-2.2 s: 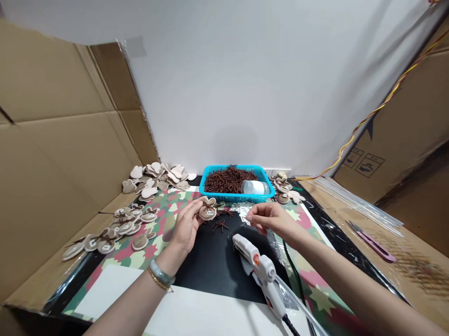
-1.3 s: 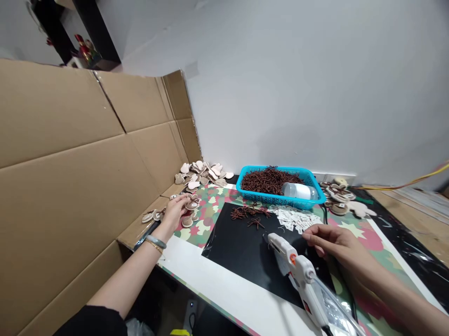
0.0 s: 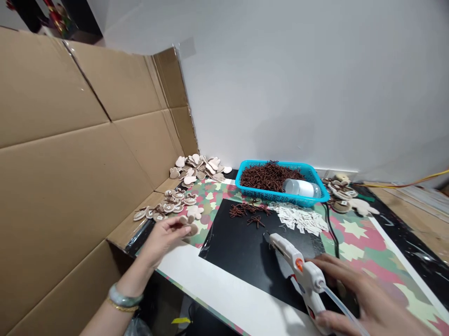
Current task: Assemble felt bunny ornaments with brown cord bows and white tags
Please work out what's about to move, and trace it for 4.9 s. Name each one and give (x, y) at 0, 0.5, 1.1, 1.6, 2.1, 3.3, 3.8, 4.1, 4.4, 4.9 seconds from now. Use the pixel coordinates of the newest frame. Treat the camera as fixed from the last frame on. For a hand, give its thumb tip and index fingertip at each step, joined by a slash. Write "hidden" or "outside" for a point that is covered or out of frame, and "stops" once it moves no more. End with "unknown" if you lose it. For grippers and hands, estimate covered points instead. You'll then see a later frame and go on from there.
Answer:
white hot glue gun: (302, 271) (316, 256) (300, 247) (299, 247) (300, 245) (301, 249) (304, 249) (304, 249) (295, 251) (300, 264)
beige felt bunny: (188, 227) (249, 209) (250, 211) (252, 211) (251, 210) (250, 205) (251, 205) (251, 206) (249, 205) (245, 200)
left hand: (193, 226)/(192, 222) (255, 209)/(252, 206) (256, 213)/(255, 210) (255, 215)/(256, 212) (255, 213)/(256, 211) (252, 206)/(254, 206) (252, 207)/(254, 207) (252, 206)/(253, 207) (251, 205)/(250, 204) (245, 200)/(245, 201)
right hand: (329, 310)/(313, 264) (296, 263)/(291, 261) (279, 249)/(281, 263) (280, 249)/(282, 263) (280, 246)/(279, 256) (281, 251)/(283, 264) (283, 251)/(286, 265) (284, 250)/(287, 264) (283, 252)/(289, 268) (292, 278)/(294, 271)

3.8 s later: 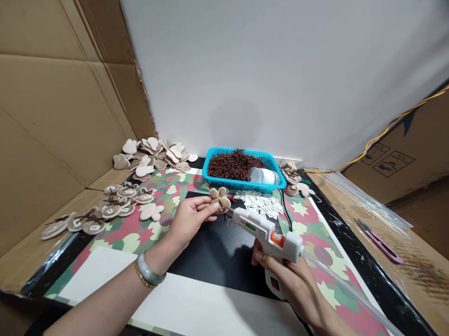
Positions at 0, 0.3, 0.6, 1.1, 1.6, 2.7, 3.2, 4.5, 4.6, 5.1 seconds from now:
white hot glue gun: (274, 243) (273, 241) (265, 246) (267, 255) (271, 259) stops
beige felt bunny: (221, 201) (221, 201) (219, 200) (214, 195) (217, 197) (236, 192) (232, 195) (229, 193) (229, 193) (226, 187)
small white tag: hidden hidden hidden hidden hidden hidden hidden (251, 199) (248, 197) (234, 193)
left hand: (223, 203)/(224, 202) (223, 203)/(223, 202) (221, 202)/(220, 199) (215, 196)/(214, 195) (219, 199)/(216, 196) (239, 193)/(236, 192) (234, 196)/(233, 196) (232, 194)/(230, 194) (232, 193)/(231, 193) (228, 188)/(228, 189)
right hand: (255, 250)/(257, 262) (256, 248)/(257, 260) (255, 251)/(261, 266) (261, 272)/(262, 263) (264, 215)/(262, 218) (262, 210)/(262, 213) (253, 202)/(251, 207) (250, 199)/(254, 194) (249, 197)/(252, 194) (235, 191)/(241, 190)

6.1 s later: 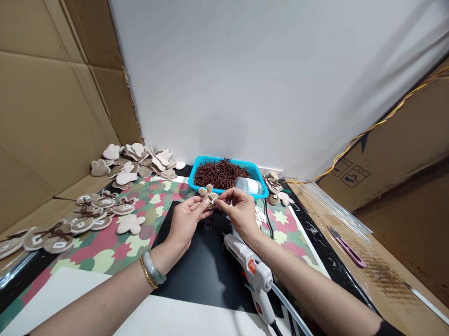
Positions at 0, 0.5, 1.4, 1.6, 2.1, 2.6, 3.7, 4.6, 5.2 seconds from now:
beige felt bunny: (210, 196) (209, 196) (208, 200) (208, 200) (196, 189) (196, 190) (194, 188) (191, 185) (187, 183)
small white tag: (214, 201) (213, 201) (211, 204) (211, 204) (198, 192) (199, 192) (196, 189) (194, 187) (190, 185)
left hand: (211, 199)/(212, 198) (212, 199)/(212, 198) (216, 205)/(211, 196) (216, 205)/(212, 196) (203, 192)/(198, 185) (205, 194)/(200, 185) (202, 191)/(197, 185) (199, 188)/(195, 182) (195, 185)/(191, 181)
right hand: (216, 199)/(220, 200) (216, 195)/(219, 201) (212, 199)/(219, 203) (212, 201)/(219, 199) (223, 212)/(220, 215) (217, 221)/(212, 222) (206, 215)/(205, 219) (208, 216)/(206, 218) (198, 219)/(199, 218)

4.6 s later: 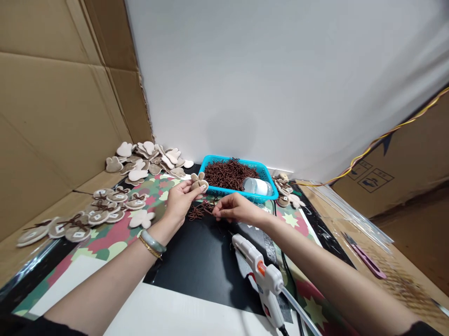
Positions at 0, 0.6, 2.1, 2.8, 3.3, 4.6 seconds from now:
beige felt bunny: (200, 184) (196, 181) (215, 193) (215, 195) (215, 195) (203, 196)
small white tag: (203, 186) (199, 184) hidden (217, 200) hidden (205, 197)
brown cord bow: (210, 213) (203, 215) (219, 194) (219, 193) (215, 191) (203, 190)
left hand: (208, 186)/(203, 181) (204, 184)/(199, 179) (222, 199)/(220, 190) (218, 192)/(219, 189) (216, 192)/(218, 192) (201, 184)/(204, 185)
right hand: (216, 215)/(214, 217) (206, 217)/(206, 216) (230, 194)/(231, 204) (228, 195)/(229, 204) (223, 195)/(215, 193) (293, 276)/(280, 272)

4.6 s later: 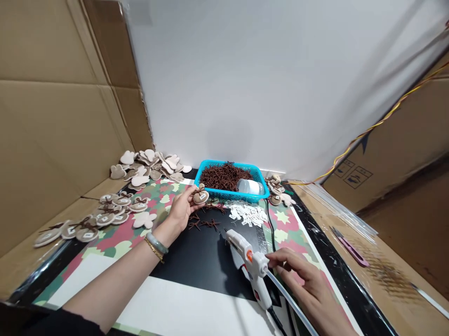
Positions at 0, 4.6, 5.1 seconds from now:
beige felt bunny: (200, 196) (149, 217) (149, 217)
left hand: (197, 185)/(201, 187) (156, 213)/(154, 205) (161, 207)/(168, 203)

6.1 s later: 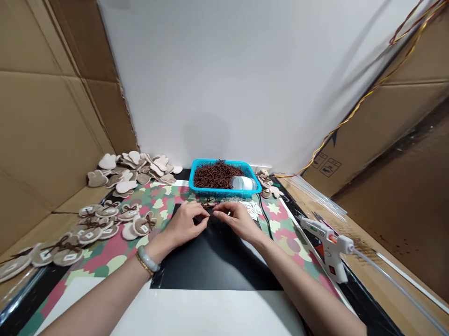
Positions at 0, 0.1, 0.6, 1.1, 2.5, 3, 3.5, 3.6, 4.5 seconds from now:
brown cord bow: (210, 217) (211, 219) (217, 219) (220, 213) (225, 215) (217, 215) (217, 221) stops
left hand: (207, 218)/(210, 220) (209, 218)/(212, 221) (218, 216)/(216, 222) (215, 215)/(217, 212) (215, 219)/(217, 223) (216, 211)/(215, 214) (219, 214)/(218, 218) (218, 214)/(218, 217) (215, 215)/(216, 215)
right hand: (214, 212)/(212, 213) (213, 215)/(212, 218) (219, 213)/(217, 216) (223, 209)/(222, 213) (225, 205)/(224, 211) (222, 213)/(219, 216) (217, 222)/(217, 216) (218, 221)/(218, 214) (222, 212)/(215, 209)

